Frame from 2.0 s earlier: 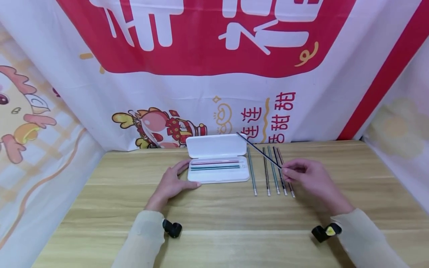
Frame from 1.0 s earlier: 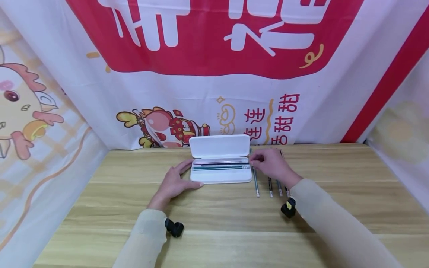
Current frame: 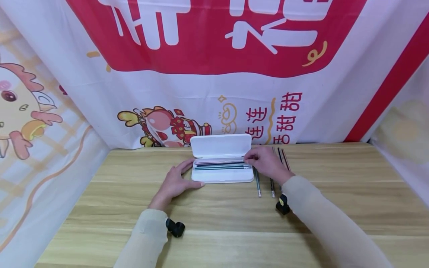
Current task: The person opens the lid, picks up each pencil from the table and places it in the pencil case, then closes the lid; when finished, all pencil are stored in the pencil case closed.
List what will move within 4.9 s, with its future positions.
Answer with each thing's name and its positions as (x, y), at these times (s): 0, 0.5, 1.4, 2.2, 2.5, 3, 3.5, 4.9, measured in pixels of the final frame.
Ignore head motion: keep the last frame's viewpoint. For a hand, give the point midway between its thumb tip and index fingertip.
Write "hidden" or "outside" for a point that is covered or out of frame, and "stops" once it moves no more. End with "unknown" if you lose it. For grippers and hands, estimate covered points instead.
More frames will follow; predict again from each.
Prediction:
red pencil: (286, 162) (286, 162) (286, 162) (286, 162) (286, 162) (286, 162) (290, 174) (287, 173)
right hand: (241, 161) (239, 162) (258, 155) (280, 168) (286, 177) (294, 185) (294, 188) (295, 191)

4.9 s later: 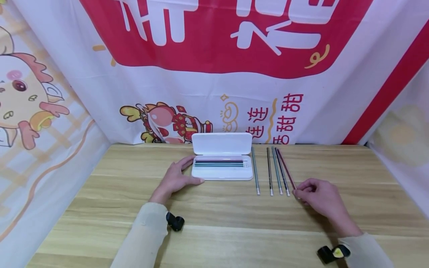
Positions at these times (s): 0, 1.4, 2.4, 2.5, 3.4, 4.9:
red pencil: (287, 171) (292, 158) (261, 154) (255, 156) (242, 161) (224, 158)
right hand: (293, 190) (297, 177) (277, 173) (273, 171) (262, 163) (245, 156)

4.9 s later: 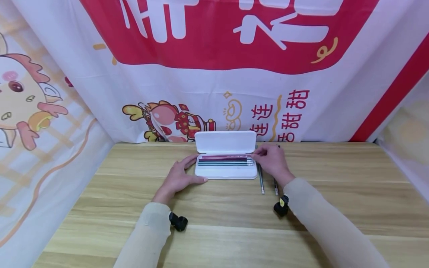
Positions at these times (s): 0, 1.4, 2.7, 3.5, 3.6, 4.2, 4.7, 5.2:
right hand: (249, 154) (249, 155) (278, 169) (291, 182) (291, 183) (289, 186) (292, 186) (293, 187)

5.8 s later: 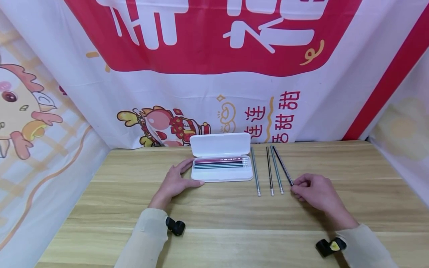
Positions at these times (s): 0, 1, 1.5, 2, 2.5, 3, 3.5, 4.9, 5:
dark blue pencil: (284, 167) (283, 162) (282, 155) (273, 154) (248, 152) (230, 155) (222, 162) (220, 167) (220, 167)
right hand: (290, 187) (291, 183) (292, 177) (285, 175) (268, 168) (254, 160) (243, 160) (238, 164) (238, 164)

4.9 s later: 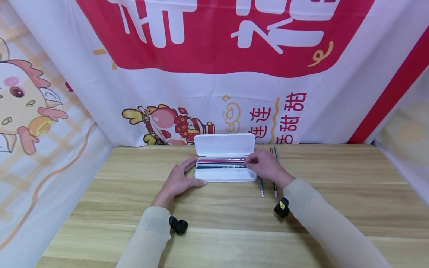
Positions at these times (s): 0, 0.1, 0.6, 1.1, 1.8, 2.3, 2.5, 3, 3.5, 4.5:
teal pencil: (277, 154) (277, 154) (277, 154) (277, 154) (277, 154) (277, 154) (277, 154) (277, 154) (280, 170) (279, 166)
right hand: (242, 164) (242, 164) (243, 163) (252, 163) (270, 173) (281, 180) (283, 182) (282, 186) (281, 187) (288, 186)

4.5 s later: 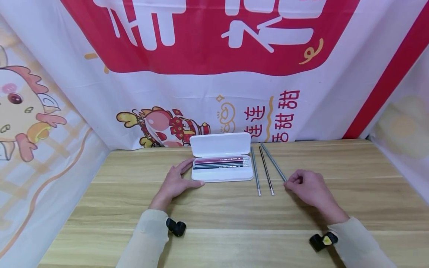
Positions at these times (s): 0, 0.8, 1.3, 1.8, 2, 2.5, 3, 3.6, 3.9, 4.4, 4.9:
teal pencil: (275, 164) (279, 153) (278, 151) (270, 153) (267, 155) (252, 155) (230, 159) (213, 164) stops
right hand: (284, 184) (287, 176) (287, 172) (284, 172) (284, 173) (280, 170) (265, 162) (245, 160) (242, 161) stops

